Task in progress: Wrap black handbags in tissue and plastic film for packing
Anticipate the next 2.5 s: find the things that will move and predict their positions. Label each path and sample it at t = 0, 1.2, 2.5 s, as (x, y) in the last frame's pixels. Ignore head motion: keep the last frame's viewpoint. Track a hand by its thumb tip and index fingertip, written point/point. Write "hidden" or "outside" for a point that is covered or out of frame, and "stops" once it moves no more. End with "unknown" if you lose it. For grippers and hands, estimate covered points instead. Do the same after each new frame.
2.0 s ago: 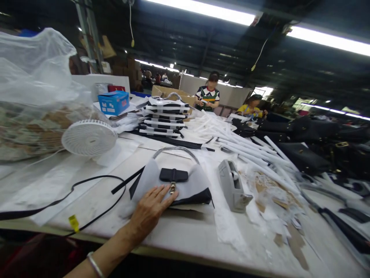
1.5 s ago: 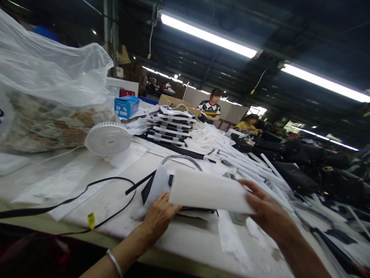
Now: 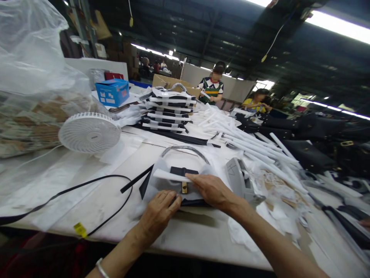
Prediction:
white foam sheet: (179, 178) (184, 186) (181, 188)
left hand: (176, 204)/(182, 199) (176, 203)/(183, 193) (152, 178)/(149, 180)
right hand: (194, 184)/(184, 176) (186, 215)/(184, 189) (191, 220)/(185, 190)

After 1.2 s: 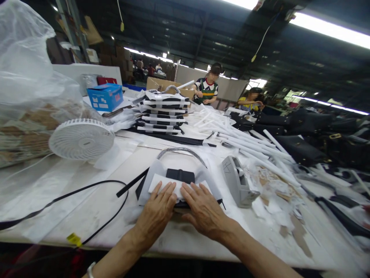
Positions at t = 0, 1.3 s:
left hand: (172, 204)/(178, 195) (147, 181)/(144, 184)

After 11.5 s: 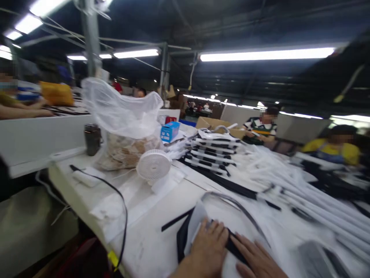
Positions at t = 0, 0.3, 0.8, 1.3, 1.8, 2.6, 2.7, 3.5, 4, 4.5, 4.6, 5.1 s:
black handbag wrapped in tissue: (223, 241) (223, 255) (229, 257) (229, 256) (227, 254) (227, 254) (229, 255) (229, 262) (228, 256) (225, 256) (220, 253) (223, 243)
white foam sheet: (223, 251) (229, 267) (237, 266) (242, 269) (241, 266) (238, 263) (238, 263) (228, 259) (226, 258) (223, 255) (218, 251) (216, 247)
left hand: (231, 249)/(231, 230) (226, 244)/(230, 229) (225, 241)/(229, 228) (234, 261)/(236, 245) (238, 276)/(236, 242) (243, 275)/(235, 237) (244, 276)/(235, 237) (229, 263)/(226, 224) (229, 256)/(228, 238) (204, 224)/(196, 213) (199, 216)/(194, 210) (198, 206)/(196, 203)
right hand: (240, 266)/(231, 240) (240, 265)/(232, 238) outside/(247, 248) outside/(252, 253) outside outside outside outside/(226, 251) outside/(227, 262) outside/(231, 260) outside/(228, 256) (224, 271)/(219, 246)

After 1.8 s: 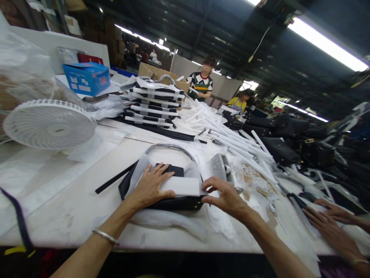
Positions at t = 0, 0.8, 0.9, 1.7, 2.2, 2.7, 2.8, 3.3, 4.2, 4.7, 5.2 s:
white foam sheet: (175, 186) (173, 185) (173, 185) (166, 186) (165, 186) (163, 186) (158, 185) (159, 183) (163, 186) (168, 182) (163, 184)
left hand: (173, 192)/(173, 174) (176, 190)/(173, 171) (177, 190)/(173, 171) (167, 188)/(166, 165) (166, 184)/(167, 174) (144, 172)/(137, 166) (139, 168)/(135, 165) (140, 160)/(139, 158) (139, 166)/(135, 165) unknown
right hand: (204, 198)/(202, 191) (203, 198)/(198, 199) (203, 199)/(199, 201) (165, 213)/(165, 183) (170, 204)/(166, 188) (168, 206)/(167, 187) (165, 209)/(165, 185) (165, 194)/(161, 181) (164, 212)/(163, 185) (161, 209)/(162, 184) (160, 211)/(164, 183)

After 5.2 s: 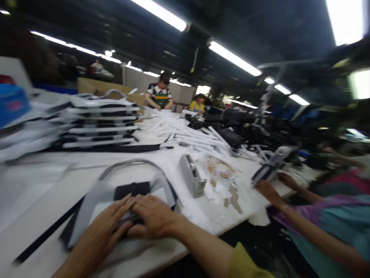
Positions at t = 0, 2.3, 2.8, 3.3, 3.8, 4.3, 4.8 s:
black handbag wrapped in tissue: (127, 207) (132, 201) (130, 199) (130, 204) (127, 209) (130, 208) (130, 202)
white foam sheet: (127, 208) (123, 205) (127, 204) (127, 208) (129, 209) (131, 206) (132, 202)
right hand: (127, 241)/(128, 207) (137, 228)/(129, 208) (139, 229)/(138, 209) (142, 222)/(136, 214) (144, 228)/(138, 223) (141, 226)/(137, 219) (136, 234)/(136, 215)

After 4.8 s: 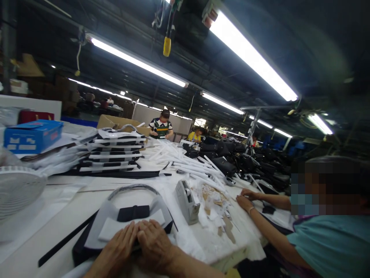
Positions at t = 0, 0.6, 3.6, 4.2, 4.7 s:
black handbag wrapped in tissue: (128, 225) (129, 220) hidden (134, 218) (129, 220)
white foam sheet: (130, 225) (131, 218) hidden (134, 220) (138, 224)
left hand: (125, 244)/(136, 231) (118, 238)/(135, 223) unknown
right hand: (131, 258)/(134, 237) (137, 233)/(135, 226) (199, 211)/(197, 201) (186, 226)/(187, 229) (96, 221)/(90, 228)

